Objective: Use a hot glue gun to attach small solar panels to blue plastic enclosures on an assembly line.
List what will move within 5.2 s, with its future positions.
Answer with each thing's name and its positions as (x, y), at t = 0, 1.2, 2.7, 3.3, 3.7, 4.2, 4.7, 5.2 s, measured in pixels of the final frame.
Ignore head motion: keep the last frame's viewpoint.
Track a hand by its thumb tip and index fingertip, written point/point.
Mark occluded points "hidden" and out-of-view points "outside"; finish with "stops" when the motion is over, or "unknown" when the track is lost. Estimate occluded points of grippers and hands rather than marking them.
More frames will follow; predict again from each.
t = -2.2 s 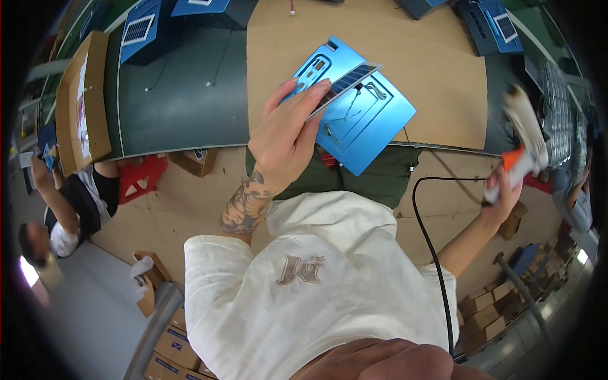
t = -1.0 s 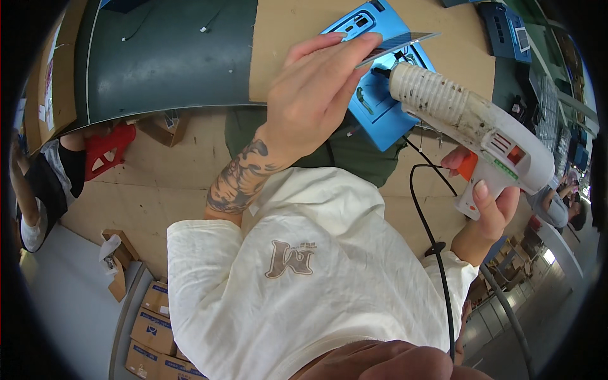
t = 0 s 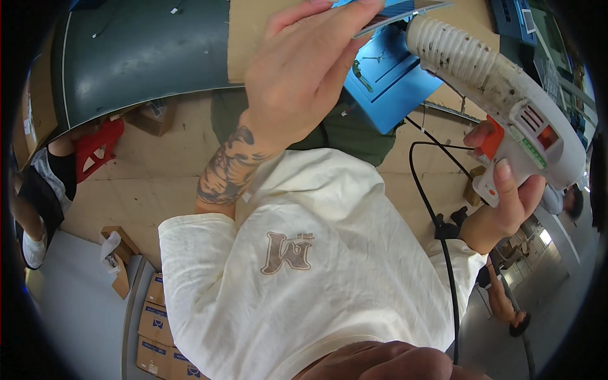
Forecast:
white hot glue gun with orange trigger: (513, 114) (514, 134) (525, 174) (498, 145) (495, 143) (492, 133) (479, 144) (491, 159)
blue plastic enclosure: (388, 66) (388, 66) (388, 66) (388, 66) (388, 66) (388, 66) (414, 32) (449, 1)
small white-edged solar panel: (397, 16) (393, 20) (406, 27) (378, 47) (376, 41) (388, 47) (394, 24) hidden
left hand: (339, 25)/outside (343, 46)/(353, 16) (347, 43)/(381, 34) (318, 82)/(377, 68) (312, 104)/(377, 71) (330, 118)/(403, 72) (354, 57)/(423, 36) outside
right hand: (501, 168)/(513, 109) (515, 199)/(523, 134) (511, 222)/(528, 167) (484, 185)/(487, 145) (478, 179)/(486, 146) (475, 170)/(481, 141) (464, 178)/(471, 148) (480, 191)/(482, 152)

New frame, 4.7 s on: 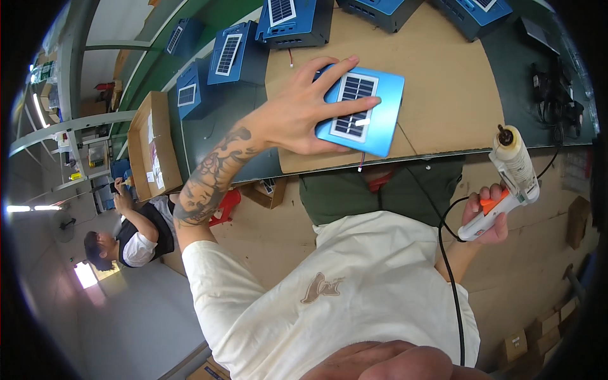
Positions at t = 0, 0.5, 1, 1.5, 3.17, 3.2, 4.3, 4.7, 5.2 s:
white hot glue gun with orange trigger: (513, 176) (506, 187) (506, 138) (461, 109) (466, 120) (465, 120) (442, 150) (500, 171) (504, 155)
blue plastic enclosure: (359, 109) (374, 66) (371, 68) (370, 86) (369, 94) (369, 94) (370, 93) (364, 72) (386, 72)
left hand: (341, 143)/(376, 106) (309, 49)/(352, 47) (317, 60)/(350, 56) (316, 65)/(341, 62) (312, 67)/(341, 62) (313, 67)/(342, 62) (318, 64)/(346, 61) (307, 61)/(351, 56) (317, 62)/(375, 57)
right hand: (503, 221)/(506, 184) (500, 230)/(491, 184) (498, 199)/(497, 137) (449, 154)/(466, 112) (448, 163)/(468, 123) (448, 163)/(469, 123) (428, 182)/(434, 145) (477, 207)/(481, 164) (486, 201)/(471, 163)

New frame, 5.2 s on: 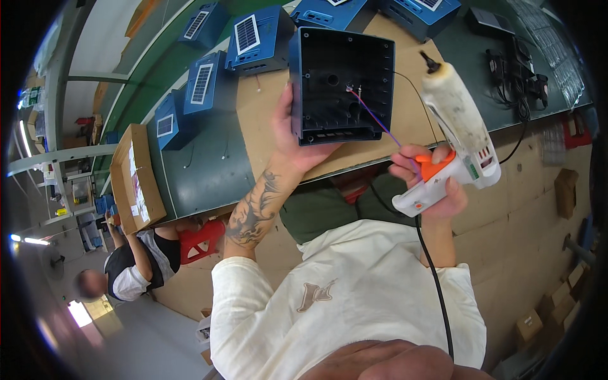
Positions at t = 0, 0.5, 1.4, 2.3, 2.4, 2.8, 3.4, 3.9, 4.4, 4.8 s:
white hot glue gun with orange trigger: (463, 138) (446, 149) (469, 102) (457, 91) (456, 92) (463, 93) (461, 94) (462, 90) (457, 92) (419, 109)
blue plastic enclosure: (342, 85) (333, 97) outside outside outside outside hidden hidden hidden hidden
blue plastic enclosure: (204, 26) (204, 26) (204, 26) outside outside (287, 117) (300, 131) stops
small white-edged solar panel: (196, 25) (196, 25) (196, 25) outside outside (277, 146) (298, 156) (294, 156) (287, 145) (288, 164)
left hand: (280, 85)/(332, 74) (267, 99)/(318, 82) outside (232, 8)/outside (221, 13)/outside (271, 162)/(277, 77) (284, 180)/(288, 159) (276, 173)/(272, 164) (271, 163)/(267, 156) (278, 177)/(278, 173)
right hand: (454, 183)/(432, 153) (451, 199)/(424, 166) (468, 142)/(455, 119) (457, 129)/(443, 105) (455, 128)/(442, 103) (463, 125)/(453, 97) (465, 124)/(455, 96) (465, 123)/(455, 94) (464, 128)/(446, 103) (441, 157)/(414, 135)

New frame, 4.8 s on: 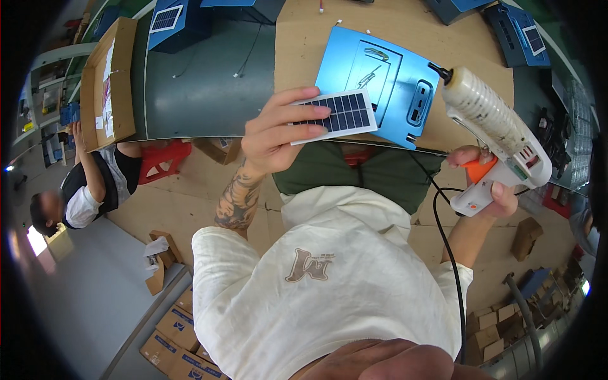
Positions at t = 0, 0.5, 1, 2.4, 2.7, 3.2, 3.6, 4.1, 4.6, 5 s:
white hot glue gun with orange trigger: (501, 138) (486, 118) (483, 117) (494, 122) (529, 137) (517, 143) (518, 129) (540, 115) (504, 148) (490, 146)
small white-edged solar panel: (334, 116) (345, 132) (350, 134) (358, 137) (358, 140) (358, 141) (357, 142) (355, 138) (332, 123) (314, 111)
left hand: (312, 126)/(321, 123) (303, 132)/(326, 144) (317, 135)/(330, 149) (328, 144)/(340, 154) (326, 147)/(339, 156) (323, 142)/(338, 153) (321, 140)/(339, 153) (318, 140)/(340, 154) (291, 128)/(308, 102) (296, 112)/(268, 68)
right hand: (499, 193)/(482, 154) (494, 167)/(466, 140) (482, 172)/(473, 129) (496, 172)/(509, 120) (539, 199)/(534, 141) (518, 193)/(525, 144) (516, 180)/(530, 131) (533, 171)/(532, 114) (505, 189)/(484, 157) (494, 184)/(476, 152)

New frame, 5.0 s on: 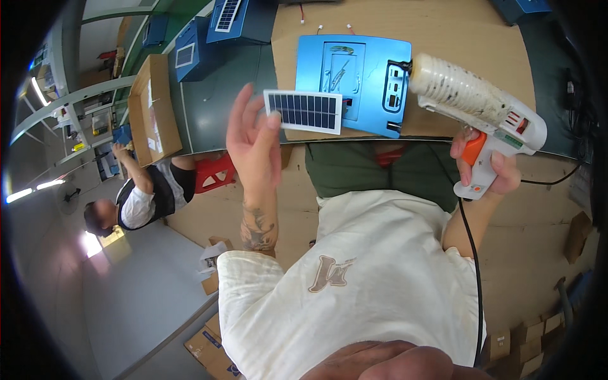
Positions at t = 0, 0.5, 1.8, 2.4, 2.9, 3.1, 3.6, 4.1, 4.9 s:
white hot glue gun with orange trigger: (486, 112) (494, 115) (516, 106) (556, 154) (511, 137) (476, 85) (459, 64) (466, 74) (473, 70)
blue plastic enclosure: (351, 84) (351, 84) (351, 84) (373, 35) (387, 35) (377, 39) (374, 48) (371, 49) (356, 51)
small white-edged solar panel: (303, 111) (337, 82) (349, 83) hidden hidden hidden hidden hidden hidden
left hand: (274, 115)/(251, 85) (324, 50)/(331, 37) (321, 129)/(359, 88) (300, 13)/(351, 11) (322, 17)/(378, 21) (321, 18)/(376, 23) (328, 18)/(383, 23) (327, 20)/(381, 22) (326, 15)/(377, 20)
right hand: (499, 158)/(473, 123) (504, 162)/(474, 132) (521, 158)/(504, 126) (541, 191)/(535, 157) (505, 203)/(491, 136) (459, 128)/(459, 81) (444, 104)/(453, 71) (446, 108)/(452, 90) (450, 105)/(462, 81)

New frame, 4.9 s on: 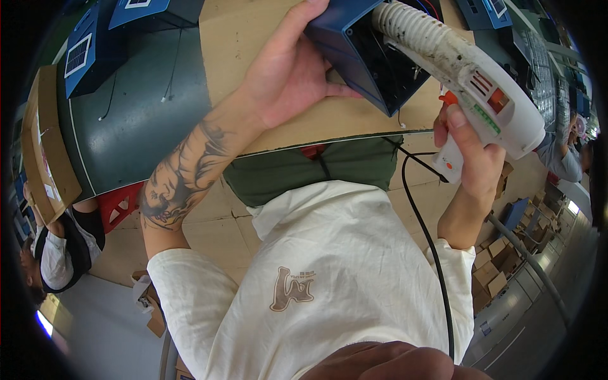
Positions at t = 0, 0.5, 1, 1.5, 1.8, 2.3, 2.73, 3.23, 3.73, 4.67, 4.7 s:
white hot glue gun with orange trigger: (472, 84) (472, 85) (498, 103) (489, 111) (490, 110) (490, 111) (491, 109) (495, 105) (486, 96) (486, 91) (485, 91)
blue plastic enclosure: (372, 46) (370, 51) (390, 38) (393, 26) hidden hidden hidden hidden hidden hidden hidden
blue plastic enclosure: hidden hidden hidden hidden hidden hidden hidden hidden (330, 79) (332, 101) (332, 101)
small white-edged solar panel: hidden hidden hidden hidden hidden hidden hidden hidden (337, 9) (359, 41) (359, 43)
left hand: outside/(368, 8) outside/(370, 5) outside/(361, 16) outside/(355, 11) unknown
right hand: (450, 113)/(453, 87) (453, 117)/(454, 90) (493, 133)/(477, 96) (484, 139)/(475, 113) (482, 135)/(474, 109) (479, 136)/(476, 115) (479, 133)/(476, 112) (488, 130)/(486, 108) (480, 117)/(477, 97) stops

